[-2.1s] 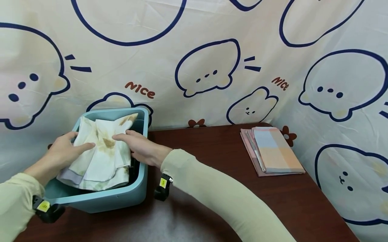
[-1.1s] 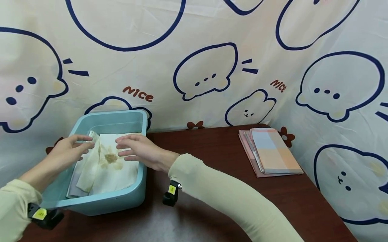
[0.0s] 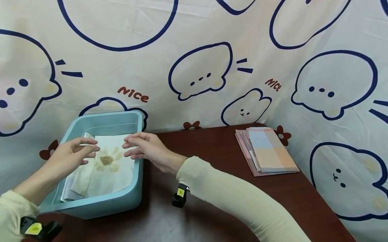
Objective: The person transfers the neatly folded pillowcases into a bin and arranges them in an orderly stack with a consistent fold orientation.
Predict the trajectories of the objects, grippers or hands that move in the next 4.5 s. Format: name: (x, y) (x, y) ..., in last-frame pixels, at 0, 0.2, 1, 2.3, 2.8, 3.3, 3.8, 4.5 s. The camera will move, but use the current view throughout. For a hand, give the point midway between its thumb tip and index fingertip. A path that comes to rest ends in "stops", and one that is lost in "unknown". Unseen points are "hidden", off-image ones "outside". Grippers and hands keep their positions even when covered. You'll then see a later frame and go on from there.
left hand: (93, 145) (95, 146) (107, 148) (140, 150) (149, 153) (158, 156) (167, 163) (174, 172)
right hand: (121, 140) (126, 140) (144, 147) (182, 150) (189, 153) (195, 155) (203, 160) (204, 167)

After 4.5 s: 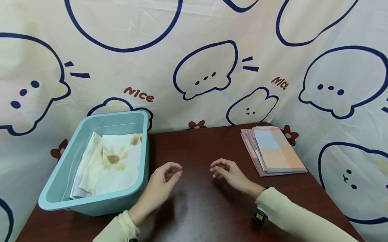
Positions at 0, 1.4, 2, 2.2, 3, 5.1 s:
left hand: (179, 171) (192, 175) (198, 177) (200, 178) (214, 181) (216, 174)
right hand: (209, 166) (226, 167) (236, 162) (240, 160) (257, 152) unknown

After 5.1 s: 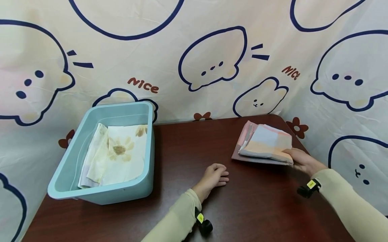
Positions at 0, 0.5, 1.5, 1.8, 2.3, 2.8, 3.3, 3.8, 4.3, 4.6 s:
folded pastel plaid pillowcases: hidden (246, 161) (239, 173) (236, 173) (234, 173) (234, 173) (234, 173) (233, 171) stops
left hand: (222, 167) (209, 158) (216, 162) (211, 162) (211, 163) (210, 161) (209, 162) (208, 160) stops

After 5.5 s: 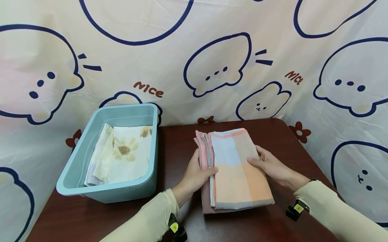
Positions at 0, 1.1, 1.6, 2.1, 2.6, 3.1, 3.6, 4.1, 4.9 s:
folded pastel plaid pillowcases: (232, 168) (223, 163) (220, 161) (215, 161) (210, 162) (204, 161) (198, 159) (193, 157) (182, 152)
left hand: (209, 156) (198, 149) (194, 147) (189, 147) (184, 146) (178, 144) (173, 142) (169, 140) (157, 136)
right hand: (243, 151) (234, 146) (231, 144) (226, 144) (221, 144) (217, 143) (211, 142) (208, 139) (201, 137)

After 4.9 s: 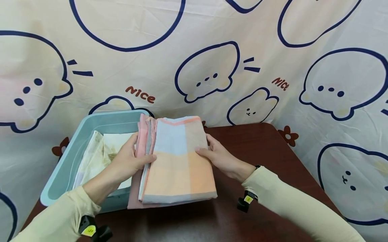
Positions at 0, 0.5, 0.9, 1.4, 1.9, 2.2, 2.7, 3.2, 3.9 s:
folded pastel plaid pillowcases: (174, 157) (165, 156) (156, 155) (148, 155) (138, 154) (132, 152) (125, 147) (114, 147) (106, 145)
left hand: (149, 141) (141, 140) (133, 138) (124, 138) (113, 137) (108, 135) (100, 131) (89, 130) (78, 129)
right hand: (192, 141) (185, 139) (178, 138) (171, 138) (163, 137) (159, 136) (155, 135) (146, 134) (132, 133)

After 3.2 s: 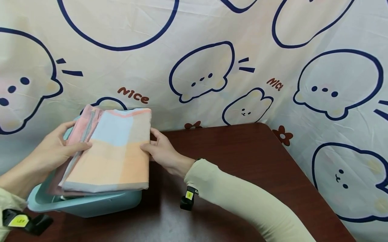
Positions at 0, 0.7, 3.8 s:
folded pastel plaid pillowcases: (106, 148) (98, 147) (105, 170)
left hand: (79, 130) (68, 129) (97, 146)
right hand: (139, 135) (124, 134) (103, 141)

